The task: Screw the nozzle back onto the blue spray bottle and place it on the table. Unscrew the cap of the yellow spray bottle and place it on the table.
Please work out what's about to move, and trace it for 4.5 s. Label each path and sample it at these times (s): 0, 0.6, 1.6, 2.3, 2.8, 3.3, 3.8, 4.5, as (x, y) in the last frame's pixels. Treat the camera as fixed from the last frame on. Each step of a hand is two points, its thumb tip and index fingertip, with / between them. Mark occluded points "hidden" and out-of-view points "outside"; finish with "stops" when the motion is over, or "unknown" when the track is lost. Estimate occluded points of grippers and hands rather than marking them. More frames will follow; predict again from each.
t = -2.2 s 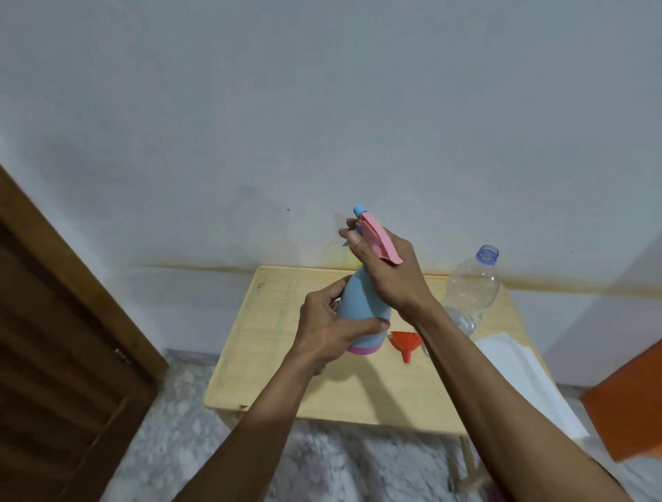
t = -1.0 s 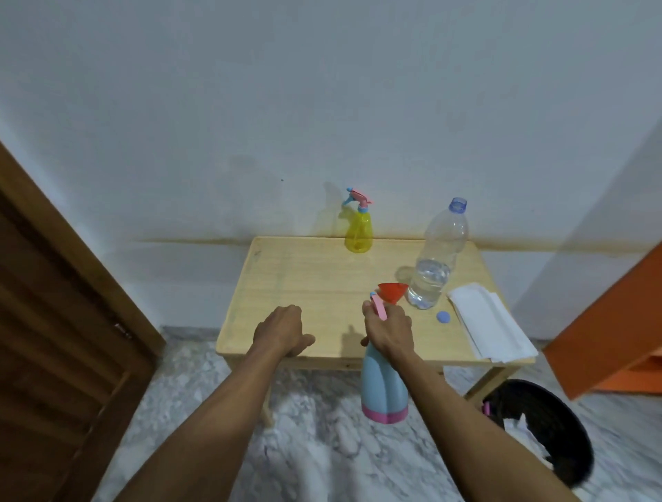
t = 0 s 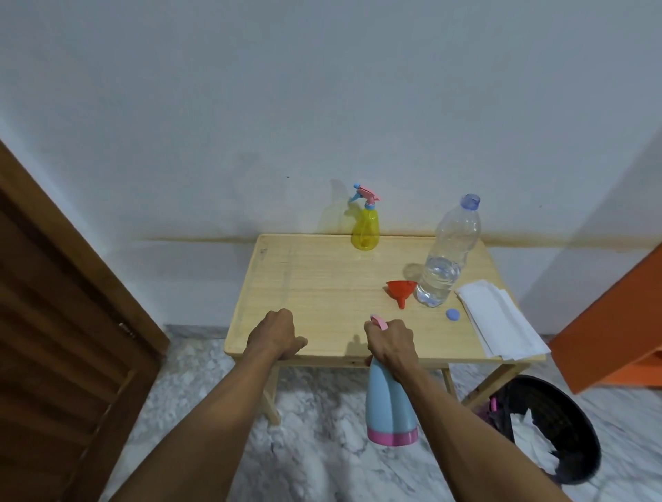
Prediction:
blue spray bottle with pink nozzle: (389, 398) (367, 401) (416, 296) (327, 225) (314, 219) (315, 225) stops
left hand: (303, 338)/(286, 323) (281, 344)/(262, 328) (430, 322)/(405, 284) (346, 235)/(327, 216) (326, 223)/(312, 213) (327, 232)/(312, 220) (327, 227)/(312, 219) (371, 233)/(353, 221)
right hand: (369, 323)/(374, 337) (338, 329)/(342, 342) (412, 236)/(405, 247) (325, 203)/(330, 197) (314, 200)/(315, 194) (315, 207)/(316, 200) (312, 209)/(318, 200) (361, 207)/(376, 199)

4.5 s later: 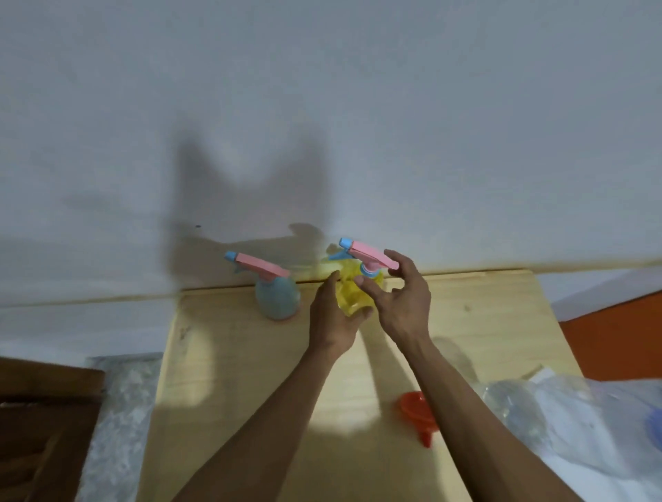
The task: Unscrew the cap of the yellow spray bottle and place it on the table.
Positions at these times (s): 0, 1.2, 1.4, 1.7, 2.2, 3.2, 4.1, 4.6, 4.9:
yellow spray bottle body: (355, 291) outside outside outside outside outside outside outside (300, 482)
pink spray nozzle with blue collar and tube: (369, 256) outside outside hidden hidden hidden hidden outside (400, 461)
left hand: (374, 311)/(339, 276) outside outside outside outside outside outside outside outside/(281, 465)
right hand: (357, 277)/(382, 252) outside outside outside unknown

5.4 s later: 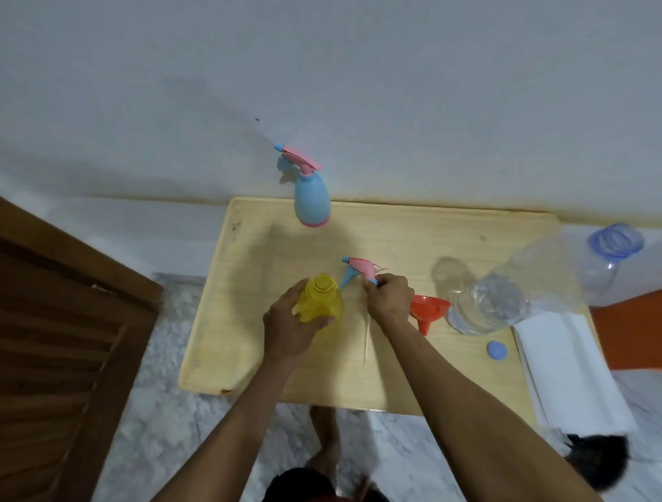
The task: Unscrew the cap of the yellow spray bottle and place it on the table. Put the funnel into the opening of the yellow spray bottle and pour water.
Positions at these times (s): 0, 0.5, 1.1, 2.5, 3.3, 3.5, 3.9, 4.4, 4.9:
red plastic funnel: (427, 309) (427, 309) (418, 306) (320, 277) (321, 280) stops
clear plastic water bottle: (543, 282) (543, 282) (543, 282) (543, 282) (543, 282) (543, 282) (543, 282) (527, 272) (537, 230)
left hand: (340, 319)/(312, 281) (337, 326)/(314, 288) (335, 328)/(313, 289) (338, 319)/(313, 292) (341, 331)/(289, 279) (346, 318)/(278, 263) (363, 313)/(287, 263) (356, 303)/(294, 265) (356, 309)/(299, 264)
right hand: (365, 280)/(367, 287) (366, 278)/(371, 288) (408, 308)/(438, 290) (325, 309)/(340, 278) (404, 310)/(433, 285) (442, 325)/(469, 324) (483, 302)/(593, 277) (488, 273)/(575, 238) (498, 233)/(642, 138)

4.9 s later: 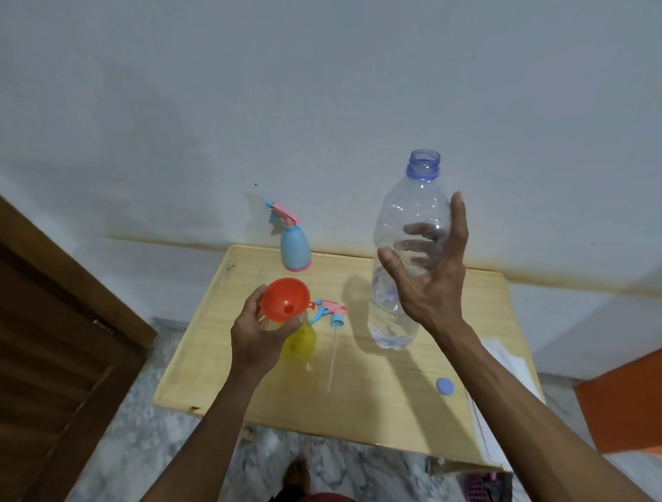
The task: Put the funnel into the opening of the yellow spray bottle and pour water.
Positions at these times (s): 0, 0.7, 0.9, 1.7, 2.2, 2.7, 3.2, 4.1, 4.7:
clear plastic water bottle: (409, 248) (381, 284) (382, 294) (388, 301) (392, 301) (397, 297) (397, 296) (391, 309) (403, 302)
right hand: (383, 249)/(456, 194) (349, 286)/(337, 225) (351, 295)/(334, 237) (356, 306)/(327, 258) (355, 307)/(324, 262) (353, 306)/(321, 261) (353, 304)/(319, 261) (355, 311)/(329, 261) (378, 293)/(409, 233)

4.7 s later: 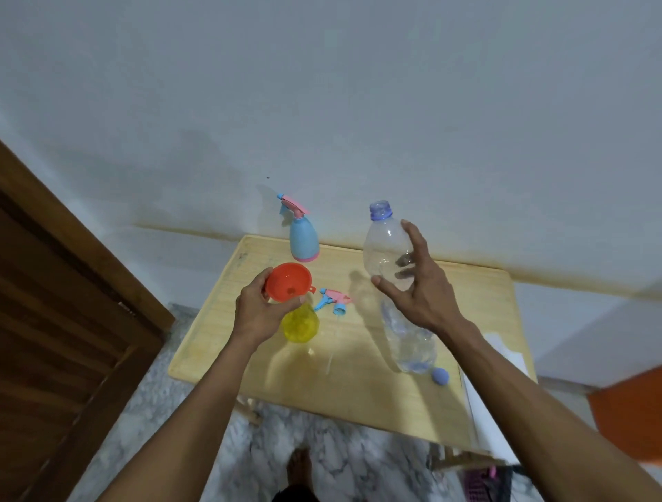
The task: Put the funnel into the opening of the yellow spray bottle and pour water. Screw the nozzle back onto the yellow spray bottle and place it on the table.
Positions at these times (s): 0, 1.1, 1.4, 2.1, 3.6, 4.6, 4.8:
red plastic funnel: (289, 283) (290, 283) (288, 282) (283, 273) (385, 342) (375, 342) (375, 342)
clear plastic water bottle: (397, 288) (432, 298) (431, 296) (431, 296) (433, 292) (438, 294) (438, 294)
left hand: (309, 300)/(274, 271) (304, 301)/(278, 271) (304, 299)/(277, 270) (299, 287)/(270, 258) (380, 352)/(383, 323) (359, 314)/(350, 287) (291, 287)/(284, 277)
right hand: (374, 278)/(405, 223) (403, 295)/(471, 270) (403, 294)/(468, 271) (403, 294)/(467, 271) (407, 296)/(467, 272) (405, 320)/(442, 320) (364, 325)/(374, 317)

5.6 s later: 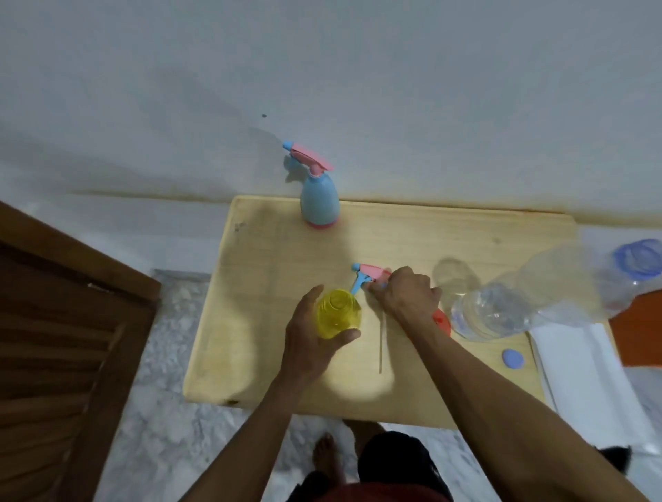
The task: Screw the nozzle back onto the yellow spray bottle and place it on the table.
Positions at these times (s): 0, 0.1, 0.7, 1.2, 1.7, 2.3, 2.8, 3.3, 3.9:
yellow spray bottle body: (337, 314) (337, 314) (328, 307) (331, 343) (370, 344) (381, 350) (382, 361) (386, 360) (410, 359)
pink spray nozzle with blue collar and tube: (371, 273) (371, 273) (390, 215) (572, 139) (479, 247) (429, 272) (415, 238) (439, 217) (489, 208)
left hand: (360, 334)/(322, 287) (360, 334)/(325, 291) (354, 328)/(318, 286) (361, 379)/(322, 310) (401, 388)/(362, 308) (421, 395)/(370, 294) (422, 379)/(368, 281) (423, 374)/(383, 290) (446, 388)/(408, 282)
right hand: (369, 278)/(395, 282) (370, 278)/(396, 279) (392, 227)/(405, 227) (497, 209)/(505, 204) (449, 285)/(456, 279) (408, 313)/(416, 285) (408, 297)/(413, 265) (401, 286)/(407, 242) (430, 289)/(429, 234)

